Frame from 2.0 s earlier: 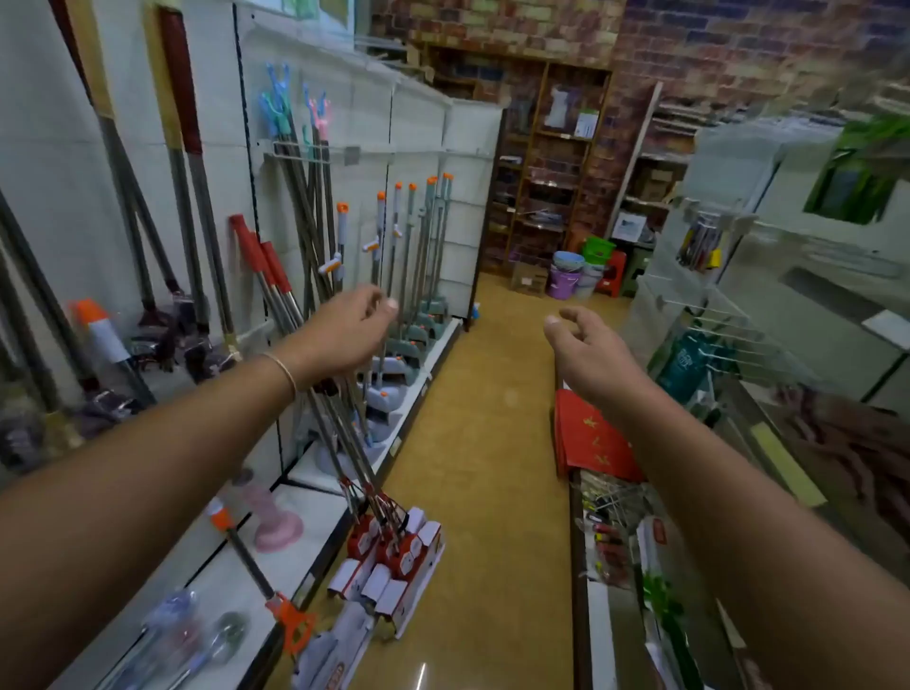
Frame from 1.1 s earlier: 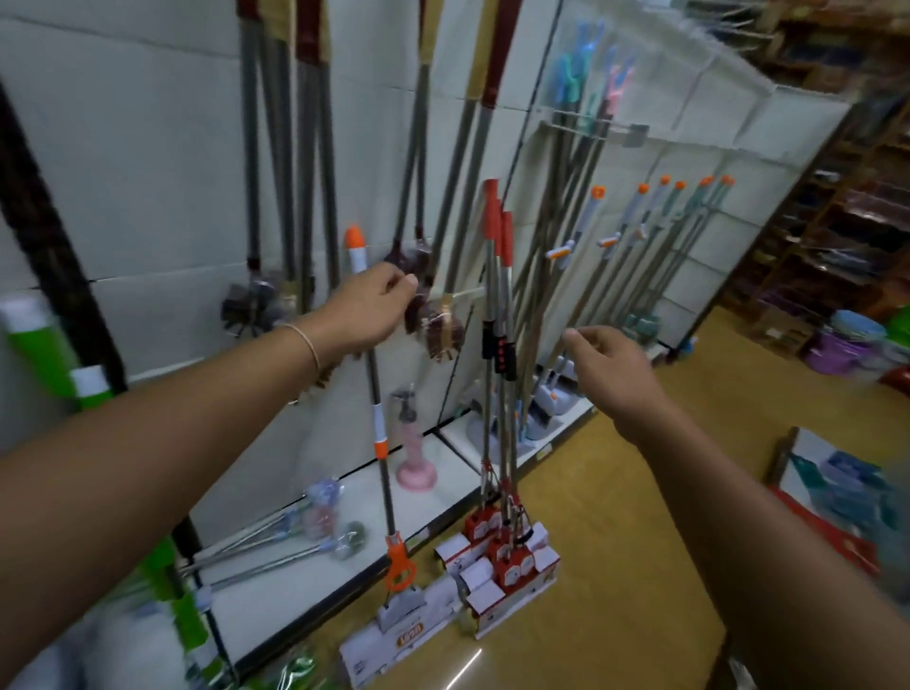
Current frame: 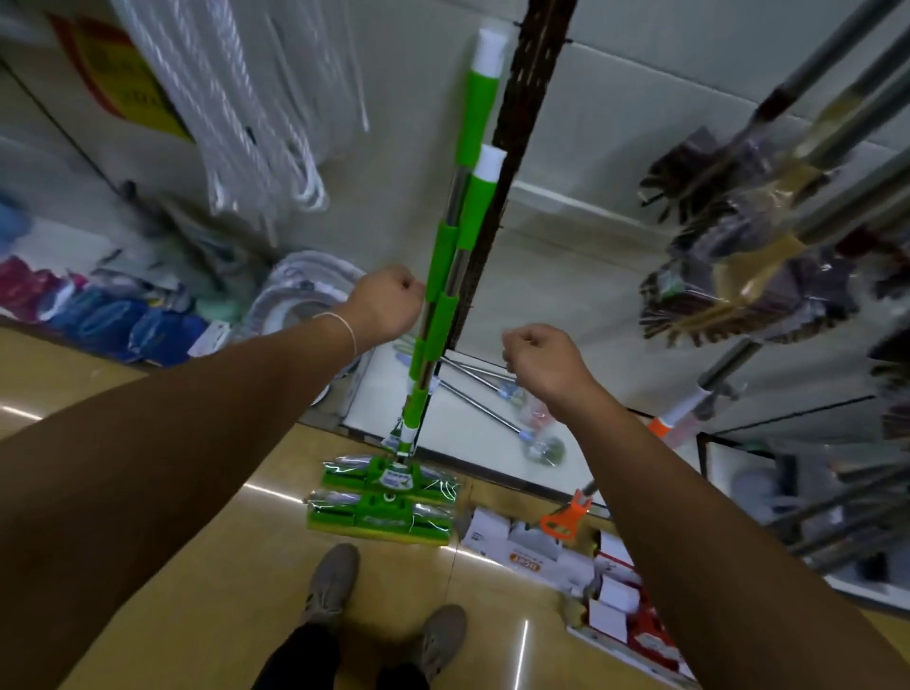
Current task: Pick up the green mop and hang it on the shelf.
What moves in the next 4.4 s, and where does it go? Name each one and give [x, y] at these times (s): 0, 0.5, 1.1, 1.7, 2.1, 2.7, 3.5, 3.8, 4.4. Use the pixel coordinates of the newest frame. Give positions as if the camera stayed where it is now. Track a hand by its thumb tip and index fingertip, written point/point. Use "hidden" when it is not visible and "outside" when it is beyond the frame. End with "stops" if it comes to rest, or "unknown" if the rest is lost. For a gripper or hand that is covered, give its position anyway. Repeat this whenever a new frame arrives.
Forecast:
green sponge mop: [439, 327] [439, 327] [415, 363] [424, 479] [587, 592] outside hidden hidden hidden
left hand: [411, 283]/[409, 305] [389, 297]/[397, 292] [400, 338]/[401, 332] [461, 473]/[462, 475] [715, 670]/[696, 653] unknown
right hand: [502, 332]/[497, 346] [455, 260]/[462, 272] [413, 293]/[423, 297] [453, 415]/[468, 414] [810, 629]/[825, 633] unknown

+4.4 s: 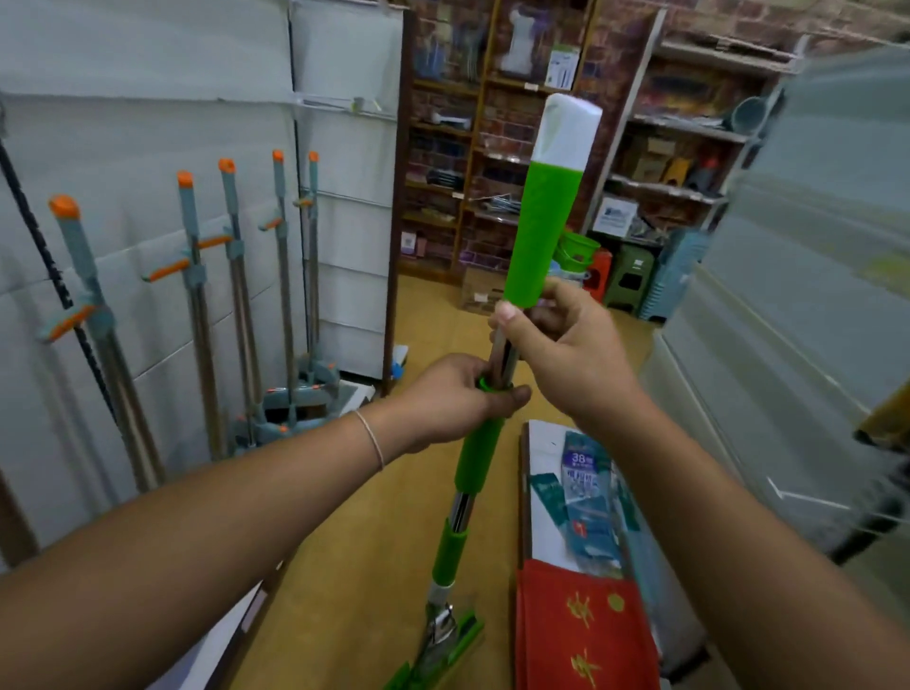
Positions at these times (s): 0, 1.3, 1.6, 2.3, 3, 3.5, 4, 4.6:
green sponge mop: [475, 460] [510, 234] [519, 218] [558, 186] [607, 156] [626, 134] [634, 134] [635, 136]
left hand: [530, 389]/[515, 398] [534, 212]/[534, 214] [538, 191]/[540, 194] [592, 166]/[589, 169] [651, 137]/[649, 139] [681, 111]/[679, 118] [693, 111]/[688, 118] [695, 117]/[690, 124]
right hand: [498, 305]/[505, 297] [532, 158]/[533, 162] [536, 160]/[535, 160] [589, 136]/[591, 142] [652, 104]/[649, 112] [683, 76]/[682, 85] [699, 76]/[698, 85] [702, 83]/[701, 92]

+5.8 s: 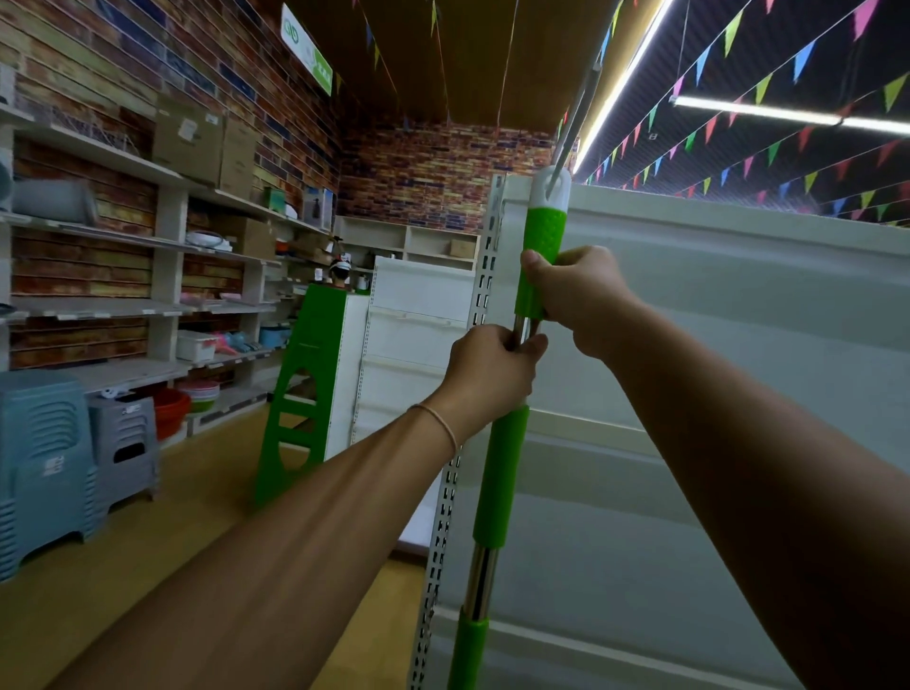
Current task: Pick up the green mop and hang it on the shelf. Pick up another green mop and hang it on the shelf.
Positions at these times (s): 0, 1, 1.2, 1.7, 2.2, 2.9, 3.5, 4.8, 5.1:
green sponge mop: [498, 491] [585, 610] [585, 610] hidden hidden hidden hidden hidden hidden
left hand: [542, 332]/[538, 362] [603, 443]/[585, 420] [784, 515]/[747, 482] unknown
right hand: [524, 249]/[540, 276] [640, 370]/[647, 414] [860, 453]/[847, 505] unknown

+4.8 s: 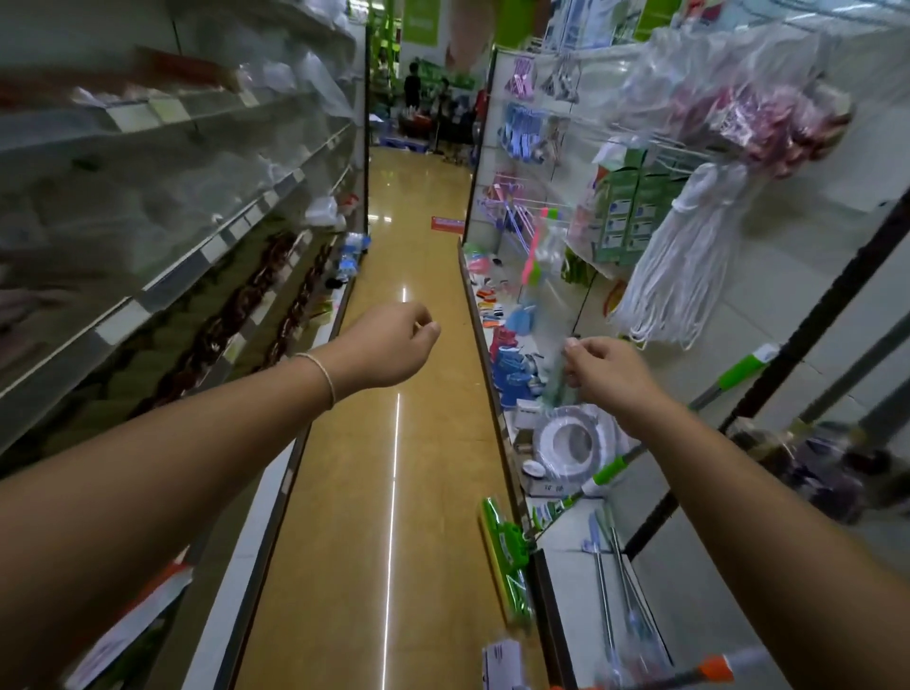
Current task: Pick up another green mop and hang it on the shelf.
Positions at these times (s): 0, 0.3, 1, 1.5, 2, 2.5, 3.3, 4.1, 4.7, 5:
green sponge mop: [611, 471] [611, 471] [611, 471] [611, 471] [611, 471] [651, 465] [590, 465] [611, 454] outside outside
left hand: [439, 317]/[432, 321] [484, 261]/[478, 268] [562, 262]/[555, 269] [631, 321]/[637, 322] [671, 364]/[673, 367] [681, 382]/[678, 385] [625, 381]/[631, 385] [628, 323]/[623, 330] [566, 526]/[561, 542] outside
right hand: [563, 338]/[558, 369] [567, 286]/[563, 313] [630, 294]/[628, 321] [694, 343]/[688, 352] [724, 375]/[714, 380] [721, 365]/[727, 375] [639, 341]/[647, 350] [659, 268]/[650, 270] [667, 417]/[675, 449] unknown

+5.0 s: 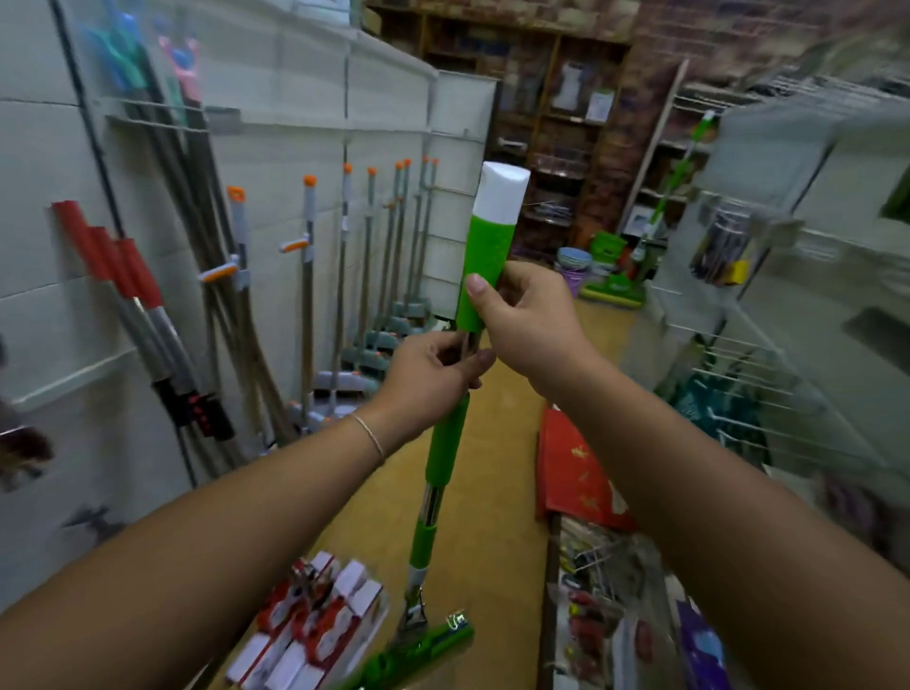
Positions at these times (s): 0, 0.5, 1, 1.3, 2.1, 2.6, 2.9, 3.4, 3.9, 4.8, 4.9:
green sponge mop: [444, 452] [523, 367] [540, 314] [550, 297] [565, 246] [574, 218] [577, 217] [596, 210] [614, 198] [636, 197] [638, 194]
left hand: [488, 357]/[484, 365] [556, 291]/[560, 292] [564, 249]/[568, 248] [576, 237]/[576, 239] [582, 202]/[583, 201] [591, 180]/[591, 181] [593, 181]/[594, 183] [610, 178]/[610, 178] [628, 166]/[630, 170] [651, 166]/[652, 170] [652, 164]/[653, 167]
right hand: [470, 274]/[466, 289] [552, 238]/[551, 248] [566, 206]/[564, 213] [578, 198]/[575, 205] [582, 175]/[578, 178] [588, 154]/[588, 158] [590, 159]/[591, 159] [608, 157]/[608, 158] [630, 149]/[631, 147] [655, 150]/[655, 147] [657, 148]/[657, 146]

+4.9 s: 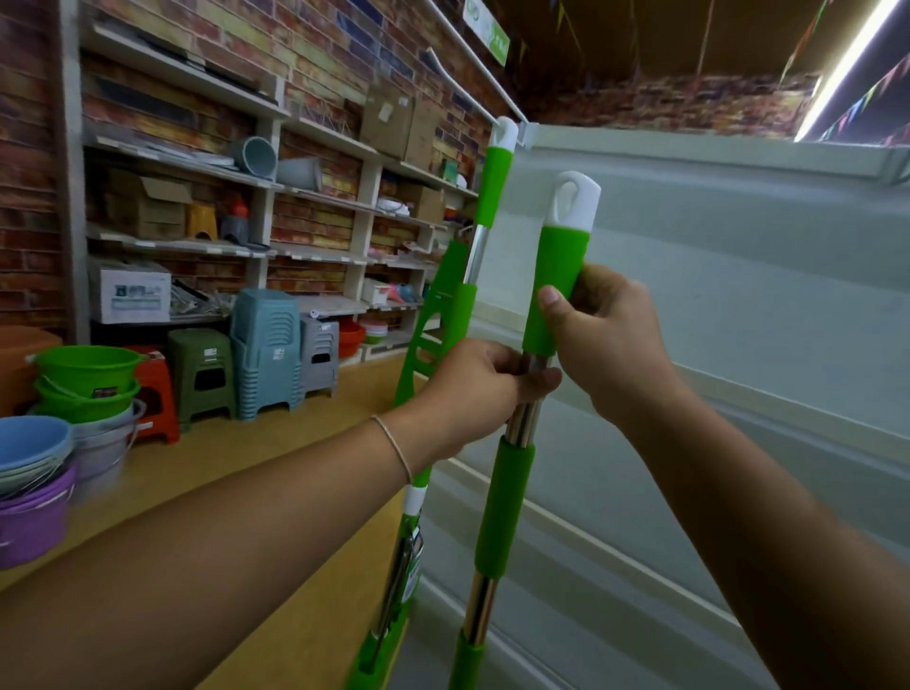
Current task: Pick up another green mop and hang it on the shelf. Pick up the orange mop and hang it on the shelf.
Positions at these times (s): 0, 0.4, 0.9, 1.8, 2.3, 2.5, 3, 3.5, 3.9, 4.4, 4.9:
green sponge mop: [502, 509] [456, 420] [381, 340] [386, 326] [416, 332] [426, 333] [416, 362] [416, 362] [416, 362] hidden hidden
left hand: [554, 372]/[548, 382] [510, 295]/[508, 304] [437, 215]/[435, 234] [447, 209]/[437, 231] [468, 230]/[454, 247] [467, 249]/[467, 251] [456, 278]/[462, 256] [557, 393]/[563, 390] [869, 664]/[854, 671] unknown
right hand: [541, 286]/[537, 275] [492, 208]/[487, 201] [415, 135]/[419, 138] [436, 146]/[446, 147] [465, 178]/[471, 181] [474, 182]/[472, 188] [471, 235]/[479, 240] [617, 370]/[606, 384] outside unknown

